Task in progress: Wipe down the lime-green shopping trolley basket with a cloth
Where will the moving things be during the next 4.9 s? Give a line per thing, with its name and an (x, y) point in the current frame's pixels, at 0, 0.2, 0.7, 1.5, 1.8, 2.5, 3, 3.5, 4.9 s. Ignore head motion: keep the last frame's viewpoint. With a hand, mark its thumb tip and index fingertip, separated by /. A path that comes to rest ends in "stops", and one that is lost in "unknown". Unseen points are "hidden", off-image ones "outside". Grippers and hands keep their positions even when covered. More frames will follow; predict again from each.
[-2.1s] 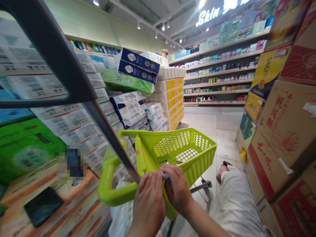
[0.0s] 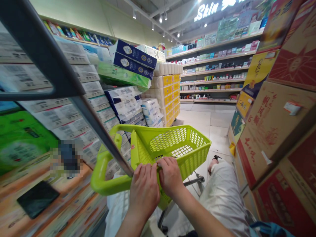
small white cloth: (159, 167) (166, 161) (163, 161) (179, 159) (173, 161) (166, 163) (171, 162) (180, 161) (171, 165)
left hand: (153, 180)/(156, 165) (148, 177)/(153, 165) (156, 176)/(159, 160) (158, 177)/(160, 162) (157, 178)/(159, 162) (158, 177)/(160, 163) (158, 178)/(160, 163) (157, 178)/(159, 164) (155, 180)/(159, 165)
right hand: (164, 167)/(158, 166) (170, 164)/(164, 162) (170, 166)/(163, 160) (181, 164)/(175, 157) (176, 165)/(169, 159) (172, 167)/(165, 160) (174, 167)/(168, 161) (181, 165)/(176, 160) (176, 168)/(169, 163)

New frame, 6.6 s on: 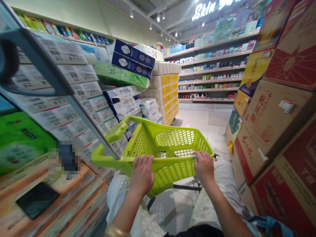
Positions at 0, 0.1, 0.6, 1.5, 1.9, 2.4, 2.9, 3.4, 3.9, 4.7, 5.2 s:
small white cloth: (196, 156) (198, 157) (190, 162) (173, 174) (173, 174) (173, 174) (173, 175) (170, 175) (167, 175) (162, 174) (168, 176)
left hand: (149, 171)/(154, 158) (148, 169)/(152, 156) (164, 172)/(168, 155) (152, 178)/(159, 164) (148, 177)/(154, 163) (149, 176)/(155, 164) (151, 177)/(156, 164) (149, 178)/(154, 164) stops
right hand: (197, 158)/(192, 155) (200, 159)/(195, 155) (178, 166)/(173, 156) (179, 182)/(170, 171) (164, 176)/(158, 168) (162, 174)/(157, 168) (178, 181)/(170, 173) (177, 181)/(168, 173) (167, 176)/(163, 174) (169, 179)/(163, 174) (160, 174)/(155, 171)

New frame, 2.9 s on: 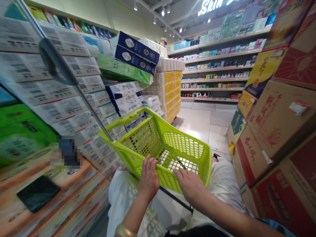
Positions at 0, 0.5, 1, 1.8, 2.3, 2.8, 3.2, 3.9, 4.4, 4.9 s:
small white cloth: (175, 174) (172, 174) (169, 174) (165, 173) (170, 175) (175, 177) hidden hidden (171, 177) (162, 172)
left hand: (152, 175)/(158, 162) (151, 176)/(157, 162) (150, 175)/(156, 163) (149, 176)/(155, 164) (149, 175)/(155, 163) (149, 175)/(156, 163) (148, 175)/(155, 163) (149, 175)/(154, 162) (148, 172)/(152, 159) (147, 172)/(151, 159)
right hand: (180, 181)/(173, 172) (179, 180)/(170, 171) (169, 175)/(165, 172) (171, 178)/(165, 173) (162, 173)/(157, 170) (181, 183)/(173, 176) (159, 171)/(156, 169) (169, 177)/(164, 174) (177, 183)/(169, 175) (169, 177)/(162, 170)

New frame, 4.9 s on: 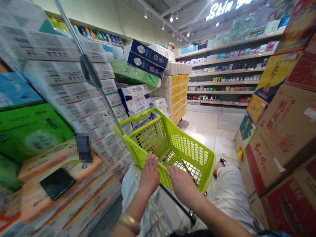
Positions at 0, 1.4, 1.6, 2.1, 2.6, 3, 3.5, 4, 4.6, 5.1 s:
lime-green shopping trolley: (168, 149) (168, 150) (168, 150) (168, 150) (168, 149) (167, 150) (168, 150) (169, 149) (169, 146) (171, 144)
small white cloth: (168, 172) hidden (175, 177) hidden hidden hidden hidden hidden hidden (182, 179)
left hand: (153, 171)/(158, 158) (153, 168)/(158, 158) (154, 170)/(159, 158) (154, 169)/(159, 159) (154, 171)/(158, 160) (151, 169)/(156, 160) (153, 169)/(158, 160) (153, 169)/(158, 157) (147, 161)/(152, 146) (170, 183)/(173, 172)
right hand: (175, 177)/(168, 170) (169, 174)/(163, 169) (180, 184)/(172, 174) (164, 171)/(160, 168) (175, 184)/(167, 176) (168, 181)/(162, 172) (168, 178)/(160, 171) (179, 187)/(170, 175) (178, 194)/(168, 181) (188, 184)/(180, 175)

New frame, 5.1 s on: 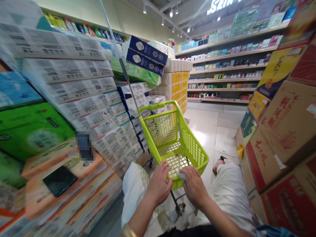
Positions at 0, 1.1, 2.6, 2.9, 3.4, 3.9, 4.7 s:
small white cloth: (182, 176) (170, 177) (183, 169) (169, 176) hidden hidden (184, 172)
left hand: (170, 180)/(173, 169) (166, 180)/(168, 171) (162, 180)/(165, 171) (162, 181)/(165, 171) (163, 181)/(166, 170) (164, 182)/(167, 172) (162, 183)/(166, 173)
right hand: (188, 181)/(180, 173) (175, 179)/(169, 175) (185, 172)/(180, 171) (174, 176)/(168, 174) (170, 178)/(165, 174) (175, 178)/(169, 175) (187, 174)/(180, 172)

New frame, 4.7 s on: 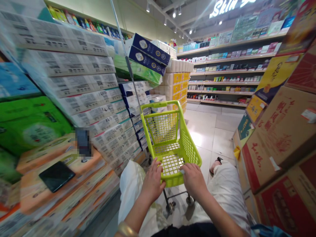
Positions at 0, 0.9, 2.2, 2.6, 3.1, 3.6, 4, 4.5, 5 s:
lime-green shopping trolley: (169, 142) (172, 143) (175, 144) (178, 146) (179, 144) stops
small white cloth: (183, 171) hidden (180, 183) (180, 190) (184, 186) (184, 187) hidden hidden hidden
left hand: (161, 181)/(165, 172) (165, 184)/(169, 175) (152, 183)/(160, 171) (173, 196)/(179, 174) (174, 186)/(174, 184) (181, 190)/(178, 189) (179, 188)/(176, 188) stops
right hand: (186, 173)/(179, 171) (179, 178)/(174, 176) (186, 188)/(177, 182) (186, 190)/(177, 186) (187, 185)/(181, 181) (183, 181)/(181, 183) (181, 178)/(181, 180) (178, 173)/(182, 177) (179, 171)/(183, 175)

